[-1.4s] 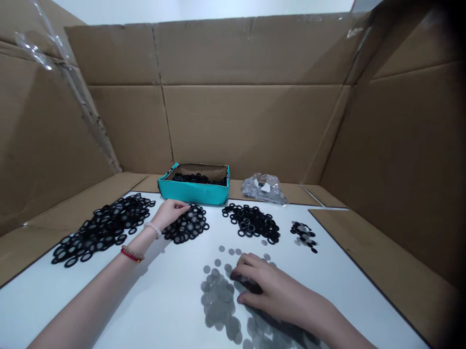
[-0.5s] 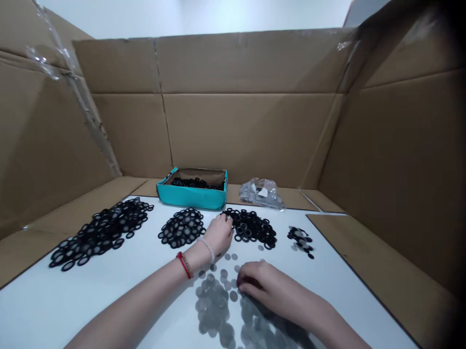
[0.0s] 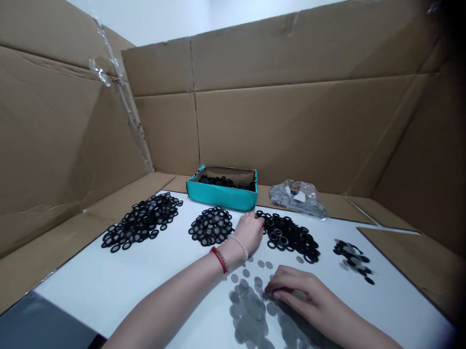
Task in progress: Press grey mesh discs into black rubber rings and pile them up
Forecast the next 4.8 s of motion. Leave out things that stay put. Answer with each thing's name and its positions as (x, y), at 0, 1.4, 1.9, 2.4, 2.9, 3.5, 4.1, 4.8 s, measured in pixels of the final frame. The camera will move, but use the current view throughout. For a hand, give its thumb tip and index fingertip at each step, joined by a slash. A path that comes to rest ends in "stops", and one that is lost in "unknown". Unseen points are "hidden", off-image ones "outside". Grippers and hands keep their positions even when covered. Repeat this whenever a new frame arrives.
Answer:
black rubber ring: (261, 219) (274, 265) (272, 271) (271, 274) (273, 272) (273, 271) (270, 277) (268, 288)
black rubber ring with mesh: hidden (221, 218) (223, 216) (234, 234) (227, 228) (219, 222) hidden hidden
left hand: (264, 226)/(266, 230) (224, 221)/(224, 215) (225, 216)/(224, 213) (235, 237)/(236, 238) (233, 255)/(235, 265) (220, 221)/(223, 219) (228, 240)/(228, 215) (235, 235)/(238, 238)
right hand: (274, 290)/(269, 300) (275, 267)/(278, 273) (272, 273)/(276, 280) (274, 276)/(275, 281) (277, 275)/(276, 278) (275, 274)/(275, 277) (274, 280)/(273, 284) (272, 292)/(269, 296)

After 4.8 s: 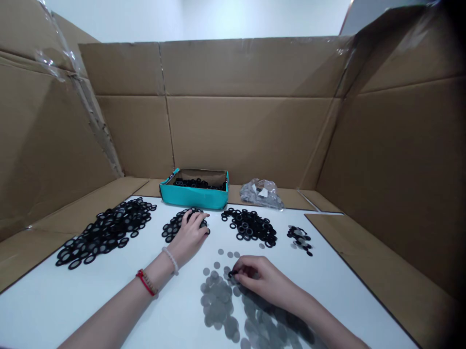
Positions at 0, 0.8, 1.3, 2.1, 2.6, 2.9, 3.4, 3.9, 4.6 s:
black rubber ring: (233, 273) (240, 248) (236, 250) (237, 251) (237, 261) (237, 258) (236, 262) (238, 261) (234, 252)
grey mesh disc: hidden hidden hidden (236, 251) (237, 263) hidden hidden hidden hidden
left hand: (206, 232)/(209, 235) (242, 252)/(242, 244) (240, 252)/(239, 251) (241, 254)/(238, 246) (242, 265)/(239, 254) (241, 266)/(240, 255) (240, 268)/(238, 257) (243, 261)/(238, 253) (238, 252)/(234, 248)
right hand: (236, 276)/(234, 280) (242, 249)/(241, 257) (240, 250)/(239, 253) (240, 252)/(245, 262) (240, 262)/(250, 272) (240, 261)/(247, 269) (238, 268)/(244, 274) (239, 259)/(247, 273) (238, 258)/(242, 265)

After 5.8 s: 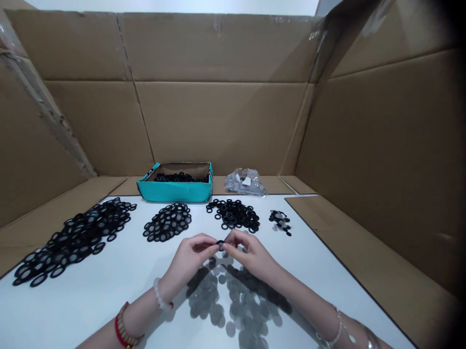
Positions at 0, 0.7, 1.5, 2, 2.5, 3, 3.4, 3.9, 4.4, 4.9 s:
left hand: (222, 247)/(221, 250) (219, 247)/(218, 251) (220, 242)/(220, 248) (216, 240)/(220, 244) (221, 250)/(220, 254) (222, 246)/(218, 253) (221, 244)/(218, 252) (217, 246)/(224, 240) (219, 242)/(216, 233) (217, 243)/(218, 236)

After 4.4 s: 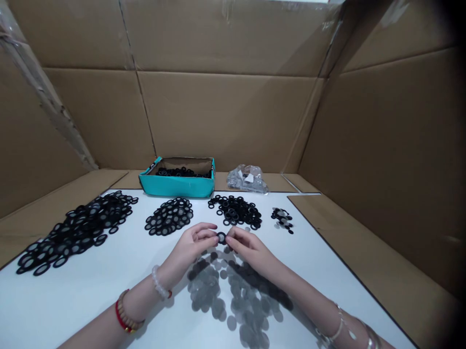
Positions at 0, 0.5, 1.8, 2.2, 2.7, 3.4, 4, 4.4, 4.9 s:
black rubber ring: (221, 238) (220, 240) (201, 217) (186, 200) hidden hidden hidden hidden hidden
grey mesh disc: (221, 238) (220, 240) (201, 217) hidden hidden hidden hidden hidden hidden
black rubber ring: hidden hidden hidden hidden (213, 205) (220, 228) (220, 230) (219, 234) (215, 229)
left hand: (222, 238)/(219, 228) (220, 238)/(221, 232) (204, 217)/(201, 211) (191, 199)/(194, 194) (215, 208)/(216, 210) (224, 232)/(224, 232) (224, 234)/(225, 241) (226, 237)/(223, 249) (221, 229)/(218, 230)
right hand: (227, 236)/(232, 249) (225, 240)/(228, 249) (226, 248)/(224, 250) (234, 290)/(220, 270) (232, 259)/(229, 267) (220, 231)/(225, 229) (224, 233)/(226, 231) (222, 235)/(226, 235) (223, 243)/(223, 245)

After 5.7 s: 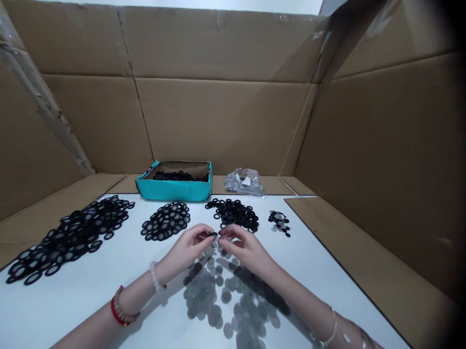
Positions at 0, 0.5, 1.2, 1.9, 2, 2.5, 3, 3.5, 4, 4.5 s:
left hand: (216, 237)/(219, 238) (218, 238)/(220, 246) (216, 235)/(217, 235) (213, 234)/(216, 236) (216, 237)/(219, 237) (215, 238)/(219, 240) (217, 241)/(216, 248) (215, 239)/(216, 243) (220, 240)/(219, 246) (221, 238)/(220, 242)
right hand: (220, 239)/(219, 237) (222, 237)/(226, 245) (221, 243)/(221, 246) (220, 245)/(221, 247) (221, 241)/(225, 251) (220, 243)/(224, 251) (222, 245)/(228, 252) (222, 245)/(230, 252) (217, 245)/(228, 255) (220, 241)/(227, 251)

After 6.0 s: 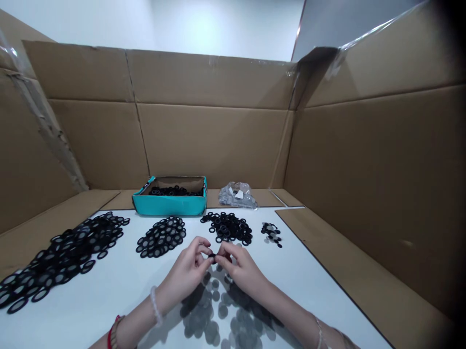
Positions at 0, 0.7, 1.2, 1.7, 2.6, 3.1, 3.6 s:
black rubber ring: (213, 256) (215, 249) (213, 250) (213, 254) (160, 219) hidden hidden
grey mesh disc: hidden hidden (213, 250) (213, 255) (160, 219) hidden hidden
black rubber ring: hidden hidden hidden hidden hidden (211, 216) (205, 226)
left hand: (214, 255)/(211, 248) (211, 252)/(219, 252) (214, 249)/(212, 244) (216, 253)/(210, 245) (168, 218)/(169, 219) (212, 229)/(217, 229) (205, 225)/(210, 225)
right hand: (217, 257)/(224, 266) (219, 251)/(218, 248) (220, 248)/(216, 256) (217, 253)/(224, 264) (216, 268)/(214, 272) (225, 297)/(212, 296) (221, 288)/(214, 285)

